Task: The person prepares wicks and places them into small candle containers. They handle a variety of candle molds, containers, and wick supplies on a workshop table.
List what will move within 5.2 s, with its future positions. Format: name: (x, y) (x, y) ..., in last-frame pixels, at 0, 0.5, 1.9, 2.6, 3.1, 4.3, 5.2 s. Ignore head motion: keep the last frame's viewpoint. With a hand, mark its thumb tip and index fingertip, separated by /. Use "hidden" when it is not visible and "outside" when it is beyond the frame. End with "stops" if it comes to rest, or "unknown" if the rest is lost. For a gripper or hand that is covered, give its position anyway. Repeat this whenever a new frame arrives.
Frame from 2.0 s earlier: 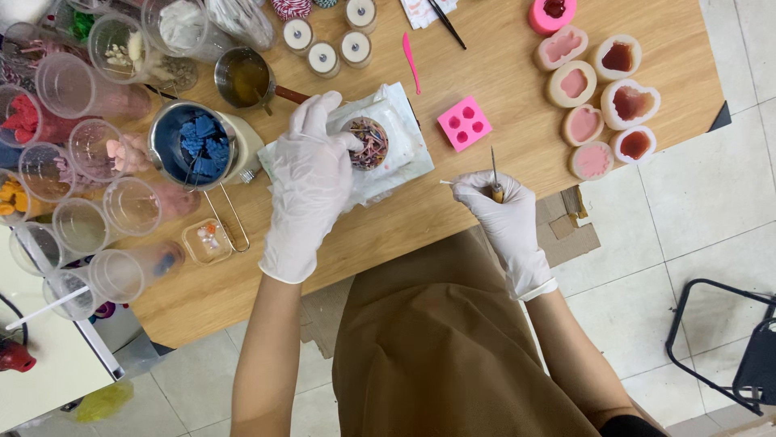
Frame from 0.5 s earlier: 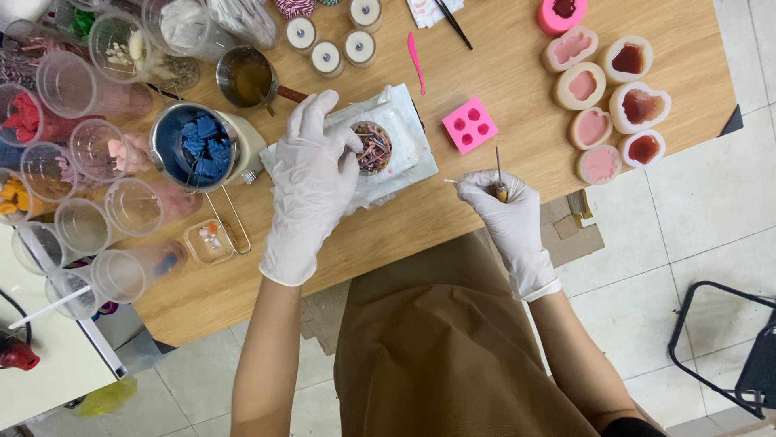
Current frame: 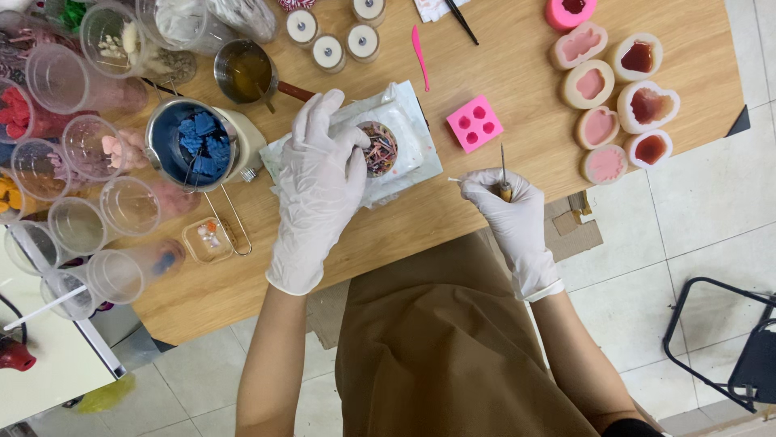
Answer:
wooden-handled awl: (504, 180) (501, 180) (492, 175) (433, 150) (469, 148) (468, 260) (478, 256)
short candle wick with metal tab: (455, 180) (452, 180) (448, 174) hidden hidden (386, 294) (413, 295)
left hand: (357, 153)/(357, 145) (372, 152)/(356, 143) (376, 146)/(365, 129) (374, 125)/(361, 79) (367, 152)/(358, 144) (369, 333)/(352, 333) (391, 332)/(388, 338)
right hand: (468, 189)/(470, 183) (464, 187)/(467, 183) (454, 179)/(454, 173) (405, 161)/(406, 146) (426, 157)/(431, 126) (405, 274)/(396, 245) (431, 276)/(423, 260)

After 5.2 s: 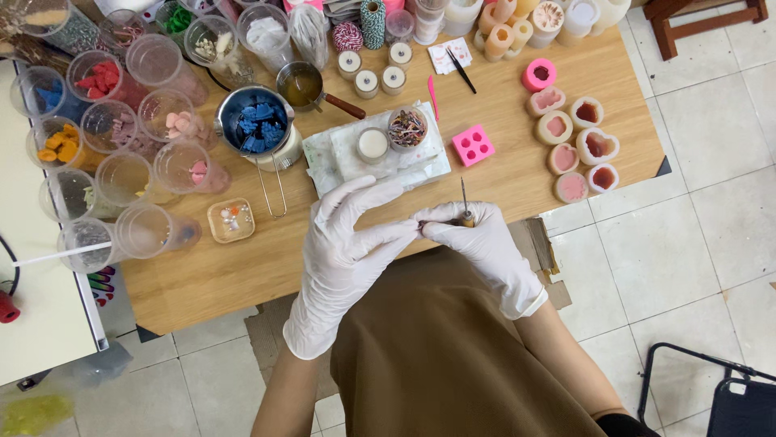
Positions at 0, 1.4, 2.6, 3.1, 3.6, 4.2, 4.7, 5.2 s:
wooden-handled awl: (466, 211) (432, 214) (439, 224) (433, 217) (422, 219) (422, 215) (413, 233) (424, 233)
short candle wick with metal tab: (420, 226) (409, 209) (419, 212) (414, 207) (403, 210) (403, 204) (385, 218) (402, 229)
left hand: (407, 235)/(408, 227) (403, 214)/(399, 203) (274, 189)/(279, 186) (288, 159)/(293, 156) (289, 149)/(296, 150) (294, 173)/(295, 173) (384, 243)/(364, 219) (392, 243)/(383, 229)
right hand: (430, 228)/(423, 220) (418, 204)/(416, 230) (430, 204)/(416, 219) (425, 198)/(416, 214) (413, 202)/(400, 217) (413, 197)/(400, 211) (401, 212)/(389, 228) (415, 221)/(416, 245)

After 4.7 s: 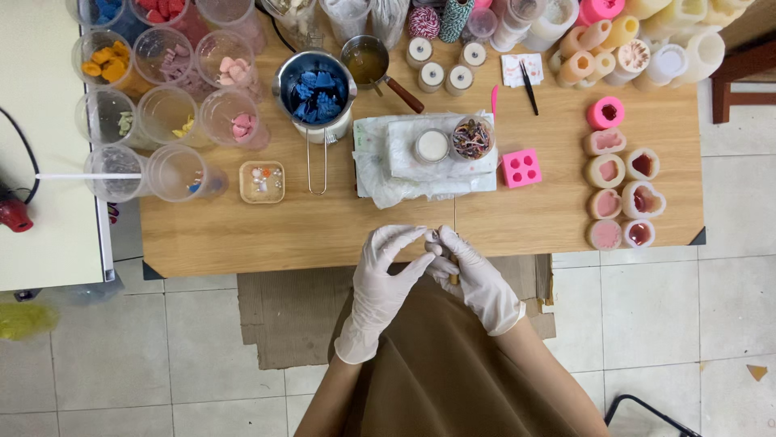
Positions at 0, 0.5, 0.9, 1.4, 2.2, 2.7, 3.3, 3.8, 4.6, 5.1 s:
wooden-handled awl: (455, 252) (467, 255) (468, 258) (484, 252) (488, 255) (488, 254) hidden hidden hidden hidden
short candle wick with metal tab: (434, 233) (452, 252) (453, 255) (449, 174) (442, 146) (443, 155) stops
left hand: (430, 259)/(417, 231) (443, 263)/(439, 248) (447, 258)/(446, 248) (430, 183)/(429, 172) (428, 153)/(425, 142) (429, 153)/(423, 134) (434, 184)/(424, 145) stops
right hand: (448, 229)/(431, 241) (462, 242)/(456, 265) (459, 243)/(454, 267) (477, 231)/(452, 240) (481, 235)/(458, 239) (482, 232)/(456, 239) (455, 184)/(457, 185) (447, 173)/(454, 179) stops

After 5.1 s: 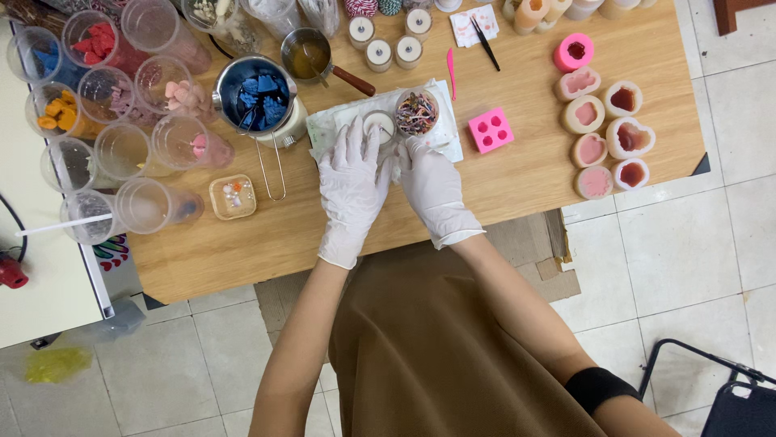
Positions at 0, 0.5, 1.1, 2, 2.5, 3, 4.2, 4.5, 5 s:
wooden-handled awl: hidden hidden hidden hidden (434, 187) (460, 219) (493, 34) stops
left hand: (389, 161)/(372, 124) (387, 161)/(372, 125) (387, 164)/(372, 124) (390, 168)/(370, 126) (379, 186)/(357, 155) (412, 194)/(416, 181) (361, 201)/(353, 174) (360, 201)/(352, 172) (353, 209)/(346, 181)
right hand: (399, 150)/(408, 158) (401, 152)/(411, 158) (401, 154)/(411, 159) (405, 152)/(413, 159) (444, 179)/(423, 184) (444, 208)/(440, 216) (494, 60)/(500, 54) (496, 60)/(501, 53) (451, 93)/(459, 94)

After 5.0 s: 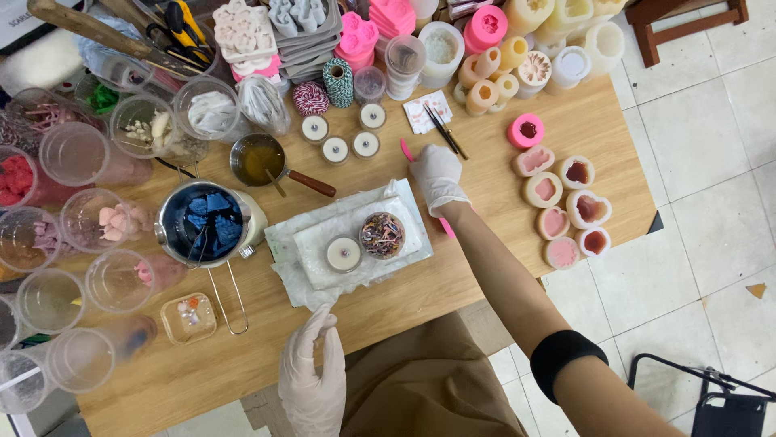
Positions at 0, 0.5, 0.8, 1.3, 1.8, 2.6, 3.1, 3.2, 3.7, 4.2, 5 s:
short candle wick with metal tab: (343, 252) (343, 252) (343, 252) (343, 252) (343, 252) (356, 241) (359, 236) (361, 236) (370, 119) hidden hidden
white tealight candle in clear cup: (343, 254) (343, 254) (343, 254) (343, 254) (343, 254) (355, 242) (360, 237) (360, 237) (370, 119) hidden hidden
pink plastic sculpting knife: (409, 155) (420, 136) (427, 124) (431, 135) stops
left hand: (335, 334)/(324, 307) (333, 331)/(322, 305) (333, 330)/(319, 305) (341, 351)/(331, 334) (333, 370)/(324, 355) (327, 379)/(316, 364) (330, 377)/(319, 362) (330, 377)/(318, 363) (330, 365)/(323, 347) (332, 344)/(321, 323) (332, 340)/(322, 319)
right hand: (411, 161)/(419, 161) (436, 132)/(444, 136) (431, 129)/(441, 132) (377, 227)/(367, 190) (378, 222)/(374, 214) (377, 219)/(374, 210) (378, 238)/(351, 200) (377, 236)/(356, 204) (373, 131)/(371, 91) (360, 106)/(360, 99) (371, 113)/(369, 109)

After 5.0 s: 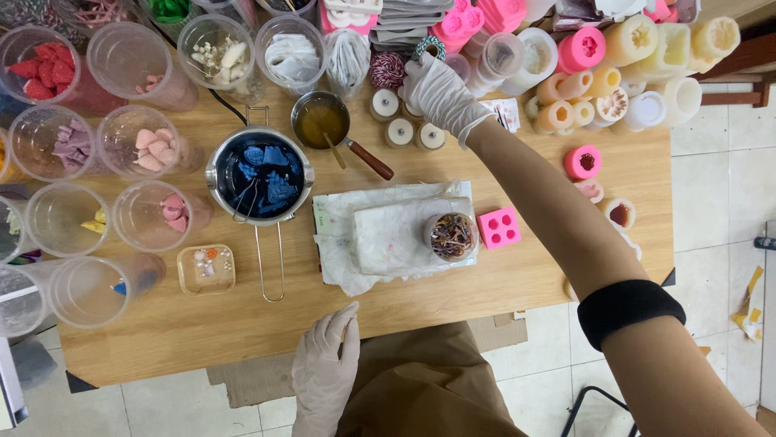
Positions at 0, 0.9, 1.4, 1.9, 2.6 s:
left hand: (353, 327)/(348, 304) (371, 257)/(351, 213) (371, 107)/(353, 111) (368, 144)/(352, 117) (361, 122)/(348, 121)
right hand: (426, 95)/(425, 90) (440, 166)/(470, 114) (422, 163)/(453, 112) (417, 166)/(446, 114) (422, 166)/(453, 115)

